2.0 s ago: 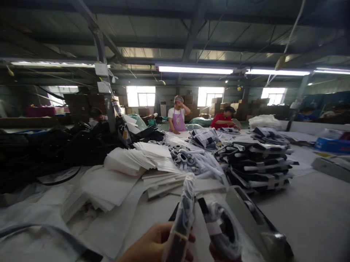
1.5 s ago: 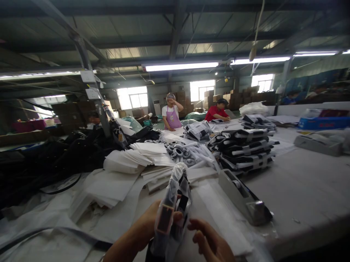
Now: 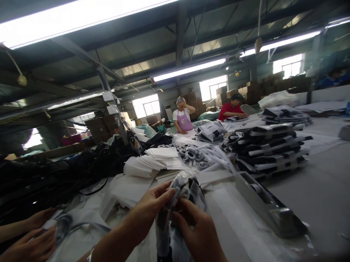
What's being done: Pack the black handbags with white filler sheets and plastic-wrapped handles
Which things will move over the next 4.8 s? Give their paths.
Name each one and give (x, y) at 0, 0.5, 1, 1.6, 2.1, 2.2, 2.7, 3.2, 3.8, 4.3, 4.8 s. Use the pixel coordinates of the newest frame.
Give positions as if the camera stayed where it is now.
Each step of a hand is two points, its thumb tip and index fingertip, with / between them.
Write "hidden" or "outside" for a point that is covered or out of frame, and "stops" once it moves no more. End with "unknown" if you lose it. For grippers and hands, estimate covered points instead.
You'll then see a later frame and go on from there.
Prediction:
black handbag with plastic-wrapped handles: (178, 218) (174, 219) (163, 209) (159, 212) (160, 219) (161, 221) (161, 222) (163, 220) (169, 219) (166, 223) (170, 217)
coiled strap in plastic wrap: (178, 204) (174, 202) (165, 195) (165, 192) hidden hidden hidden hidden hidden hidden hidden
brown cardboard strip: hidden hidden (190, 186) (200, 189) (175, 193) (173, 195) (172, 191) (169, 191) (162, 193) (161, 192) (169, 200)
left hand: (178, 191)/(182, 181) (169, 188)/(165, 178) (156, 187)/(154, 180) (156, 183)/(156, 177) (158, 183)/(158, 178) (160, 183)/(160, 179) (165, 185)/(166, 178) (169, 187)/(169, 180) (172, 191)/(169, 181) (167, 194)/(169, 186) (166, 195)/(168, 190)
right hand: (174, 214)/(171, 203) (189, 232)/(188, 215) (193, 191)/(194, 188) (191, 178)/(191, 181) (170, 194)/(176, 199) (165, 196)/(171, 201) (166, 195)/(164, 193) (171, 192)/(163, 190) (172, 186)/(170, 188) (171, 188)/(167, 189) (181, 208)/(174, 195)

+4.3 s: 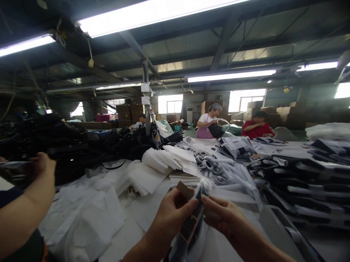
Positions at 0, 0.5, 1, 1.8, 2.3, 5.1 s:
black handbag with plastic-wrapped handles: (191, 229) (196, 225) (198, 227) (200, 233) (206, 231) (203, 223)
brown cardboard strip: (189, 194) (197, 207) hidden hidden hidden hidden
left hand: (199, 200)/(195, 191) (198, 201)/(195, 195) (196, 206)/(195, 199) (196, 207)/(198, 203) (191, 216)/(197, 198) (202, 210)/(198, 207)
right hand: (203, 195)/(194, 194) (211, 221)/(200, 202) (202, 210)/(198, 202) (197, 210)/(196, 206) unknown

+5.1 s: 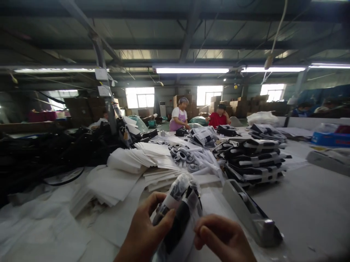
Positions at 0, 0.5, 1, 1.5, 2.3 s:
black handbag with plastic-wrapped handles: (178, 221) (171, 221) (172, 222) (173, 220) (176, 227)
left hand: (176, 208)/(173, 204) (173, 214)/(172, 209) (176, 219)/(174, 212) (173, 214)/(172, 212) (175, 218)/(169, 195)

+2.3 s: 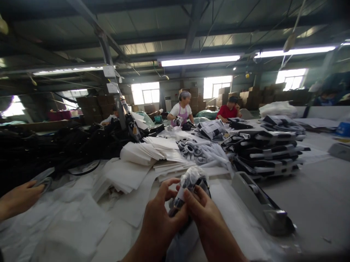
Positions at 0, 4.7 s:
left hand: (187, 203)/(180, 183) (175, 212)/(174, 197)
right hand: (186, 190)/(184, 184) (184, 214)/(183, 207)

